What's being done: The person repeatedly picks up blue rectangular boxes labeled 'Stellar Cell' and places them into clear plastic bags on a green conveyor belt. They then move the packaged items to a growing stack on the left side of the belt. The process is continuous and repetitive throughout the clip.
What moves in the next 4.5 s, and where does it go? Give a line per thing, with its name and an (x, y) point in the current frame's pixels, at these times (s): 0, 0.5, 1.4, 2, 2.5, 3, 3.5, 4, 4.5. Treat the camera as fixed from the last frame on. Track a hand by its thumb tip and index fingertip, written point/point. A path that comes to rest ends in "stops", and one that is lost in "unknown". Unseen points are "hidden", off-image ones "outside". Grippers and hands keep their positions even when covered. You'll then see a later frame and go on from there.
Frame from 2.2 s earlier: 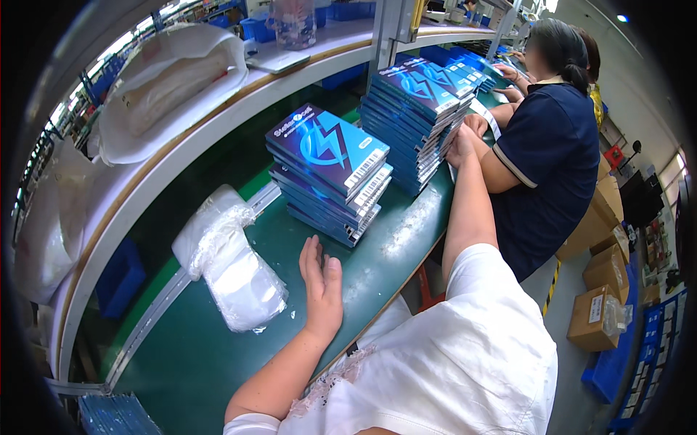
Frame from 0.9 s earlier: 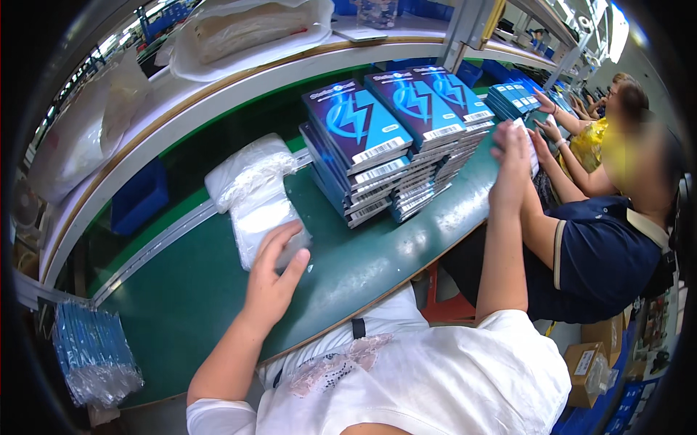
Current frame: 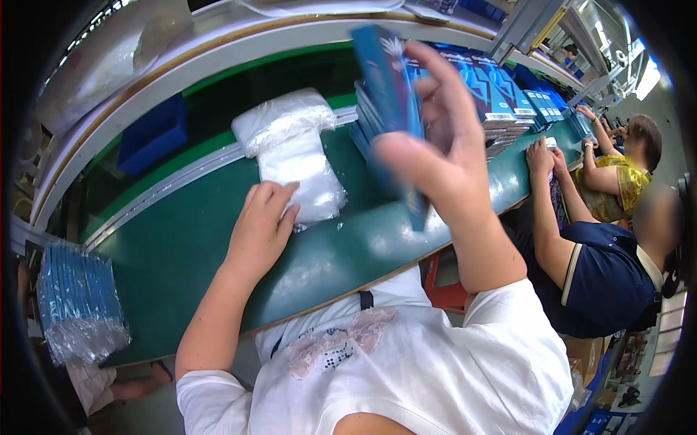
blue Stellar Cell box: (394, 120) (325, 249) (296, 233) (287, 249) (205, 250) stops
blue Stellar Cell box: hidden (417, 92) (417, 92) (417, 92) (404, 92) (374, 215) (335, 252) (337, 245) (290, 238)
clear plastic bag: (302, 179) (301, 177) (259, 208) (280, 253) (207, 262) stops
clear plastic bag: hidden hidden hidden hidden (301, 183) (299, 186) (300, 183) (298, 183) (272, 207)
left hand: (293, 207)/(296, 194) (288, 212)/(293, 201) (266, 219)/(269, 202) (218, 269)/(260, 241) (276, 250)/(273, 219) (292, 218)/(296, 200) (281, 221)/(286, 210) (279, 234)/(284, 205) (274, 223)/(267, 208)
right hand: (383, 138)/(404, 59) (331, 228)/(309, 210) (312, 263)/(314, 217) (273, 328)/(242, 310) (388, 101)/(411, 72) (372, 183)/(348, 204) (340, 229)/(319, 214) (337, 229)/(334, 186) (303, 232)/(314, 231)

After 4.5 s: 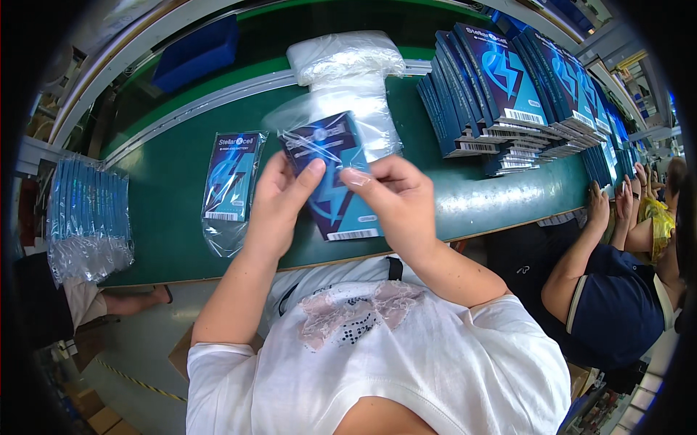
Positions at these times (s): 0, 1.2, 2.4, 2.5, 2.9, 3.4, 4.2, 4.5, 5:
blue Stellar Cell box: (331, 179) (232, 173) (221, 173) stops
blue Stellar Cell box: (502, 74) (502, 74) (443, 200) (418, 230) (399, 217) (381, 224) (351, 202) (359, 136) (258, 167)
clear plastic bag: (318, 141) (234, 191) (222, 192) stops
clear plastic bag: hidden (354, 125) (323, 137) (313, 142) (301, 150) (345, 136) (340, 160) (372, 148) (271, 183)
left hand: (316, 160)/(311, 143) (245, 194)/(215, 152) (340, 179)/(345, 170) (354, 173)/(355, 165) (336, 154)/(341, 156) (335, 172)/(335, 163) (341, 192)/(341, 173) (353, 226)/(386, 213) (268, 194)/(260, 142)
right hand: (347, 176)/(359, 177) (356, 247)/(326, 203) (450, 172)/(405, 156) (421, 193)/(401, 171) (410, 198)/(393, 166) (393, 199)/(374, 173) (359, 210)/(371, 222) (383, 212)/(400, 137) (315, 330)/(275, 287)

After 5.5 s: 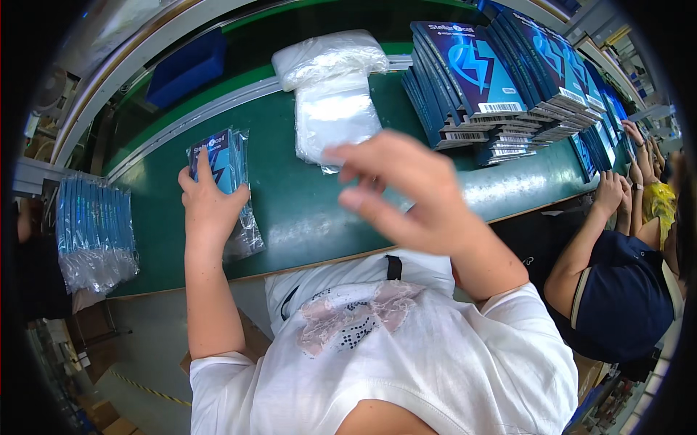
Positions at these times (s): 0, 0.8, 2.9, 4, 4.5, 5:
blue Stellar Cell box: (474, 67) (460, 85) (224, 149) (212, 178) stops
blue Stellar Cell box: hidden (426, 47) (426, 47) (410, 76) (351, 199) (364, 197)
clear plastic bag: (337, 122) (336, 123) (231, 179) (211, 192) stops
left hand: (241, 188)/(202, 149) (318, 155)/(327, 144) (246, 186)/(230, 150) (318, 153)/(330, 141) (312, 160)/(321, 143) (305, 154)/(314, 143)
right hand: (350, 199)/(331, 157) (446, 101)/(474, 7) (296, 323)/(266, 301) (400, 124)/(417, 37) (362, 171)/(340, 152) (369, 178)/(362, 144)

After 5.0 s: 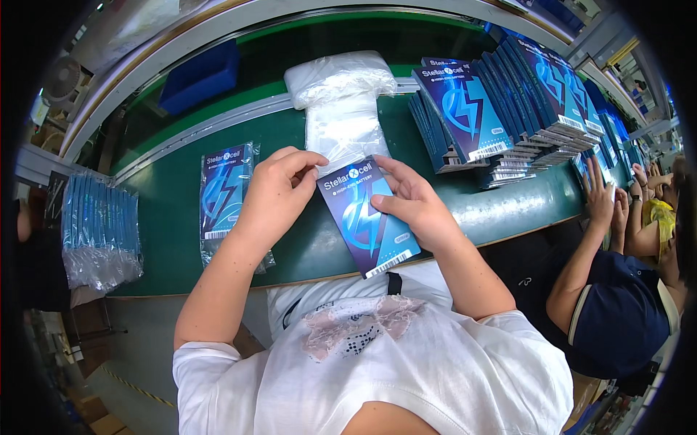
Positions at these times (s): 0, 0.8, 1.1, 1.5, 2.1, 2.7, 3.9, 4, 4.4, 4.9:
blue Stellar Cell box: (368, 216) (357, 225) (356, 215) (347, 184) (317, 125) (200, 173) (217, 190) stops
blue Stellar Cell box: (464, 111) (464, 111) (464, 111) (464, 111) (464, 111) (464, 111) (436, 204) (394, 256) (385, 240) (369, 219)
clear plastic bag: (345, 136) (344, 144) (344, 143) (344, 148) (325, 151) (204, 189) (220, 208) stops
clear plastic bag: hidden hidden hidden hidden hidden (343, 172) (353, 152) (358, 152) (354, 150) (359, 168)
left hand: (314, 173)/(323, 163) (297, 184)/(306, 163) (296, 190)/(307, 165) (313, 191)/(306, 166) (354, 251)/(363, 210) (235, 199)/(198, 159) (345, 199)/(346, 192) (345, 195)/(346, 189) (328, 196)/(333, 191) (333, 207)/(328, 188)
right hand: (374, 199)/(368, 166) (360, 204)/(359, 179) (360, 192)/(349, 172) (362, 175)/(363, 179) (369, 197)/(348, 157) (326, 290)/(284, 245) (436, 169)/(393, 169) (402, 225)/(376, 200) (393, 215)/(379, 197) (384, 206)/(387, 208)

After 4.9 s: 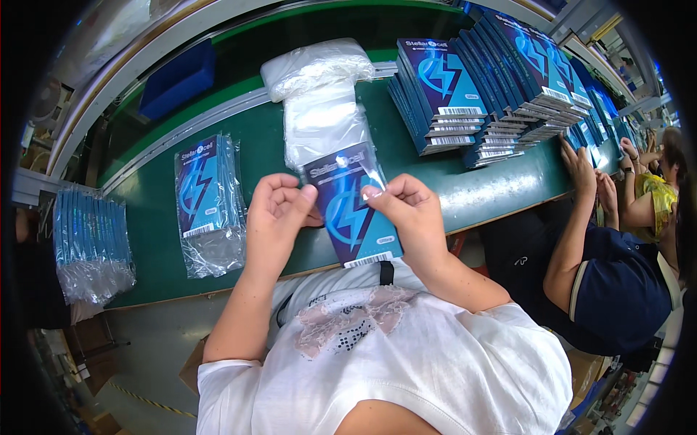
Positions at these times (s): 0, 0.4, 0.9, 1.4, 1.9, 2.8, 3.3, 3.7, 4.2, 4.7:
blue Stellar Cell box: (353, 207) (306, 196) (323, 189) (267, 185) (272, 192) (262, 195) (242, 194) (251, 194) stops
clear plastic bag: (332, 152) (294, 166) (316, 221) (259, 207) (253, 214) (265, 212) (241, 216) (254, 213) (255, 211) (262, 211)
left hand: (315, 197)/(309, 178) (289, 195)/(294, 168) (289, 182)/(343, 190) (250, 165)/(283, 149) (277, 180)/(302, 166) (252, 175)/(279, 160) (222, 182)/(248, 155) (225, 181)/(256, 157) (218, 182)/(253, 163) (220, 183)/(252, 164)
right hand: (367, 191)/(370, 194) (334, 257)/(336, 152) (335, 243)/(324, 244) (320, 256)/(310, 207) (334, 228)/(329, 218) (338, 221)/(353, 208) (343, 261)/(311, 215) (328, 257)/(305, 194) (321, 276)/(301, 211) (313, 269)/(303, 212)

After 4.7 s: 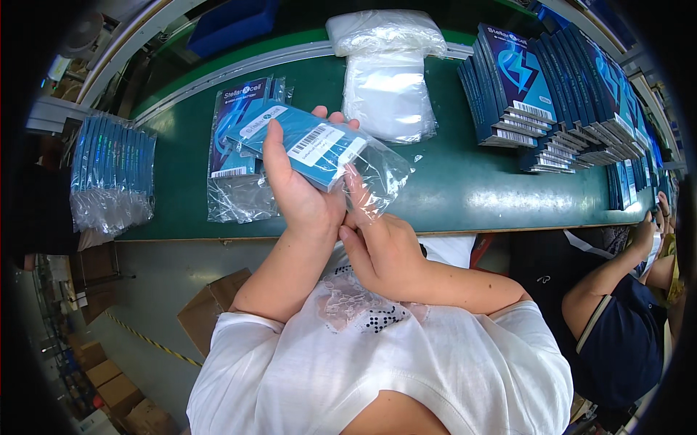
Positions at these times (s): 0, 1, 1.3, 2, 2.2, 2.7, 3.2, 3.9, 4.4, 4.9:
blue Stellar Cell box: (303, 144) (302, 145) (300, 144) (306, 148) (300, 150) (295, 148) (308, 150) (330, 157) (288, 120) (232, 138)
clear plastic bag: (321, 156) (317, 159) (314, 159) (317, 167) (312, 168) (308, 168) (317, 171) (335, 173) (295, 139) (229, 160)
left hand: (268, 124)/(306, 112) (262, 125)/(313, 112) (265, 124)/(311, 114) (283, 127)/(323, 117) (275, 127)/(313, 117) (267, 129)/(313, 116) (287, 125)/(326, 118) (291, 125)/(337, 130) (270, 94)/(317, 89) (234, 108)/(186, 103)
right hand: (347, 235)/(353, 172) (347, 238)/(338, 182) (352, 244)/(333, 191) (359, 231)/(329, 180) (367, 224)/(346, 164) (375, 227)/(337, 176) (369, 232)/(345, 181) (357, 221)/(320, 183) (401, 255)/(390, 232) (331, 191)/(332, 159)

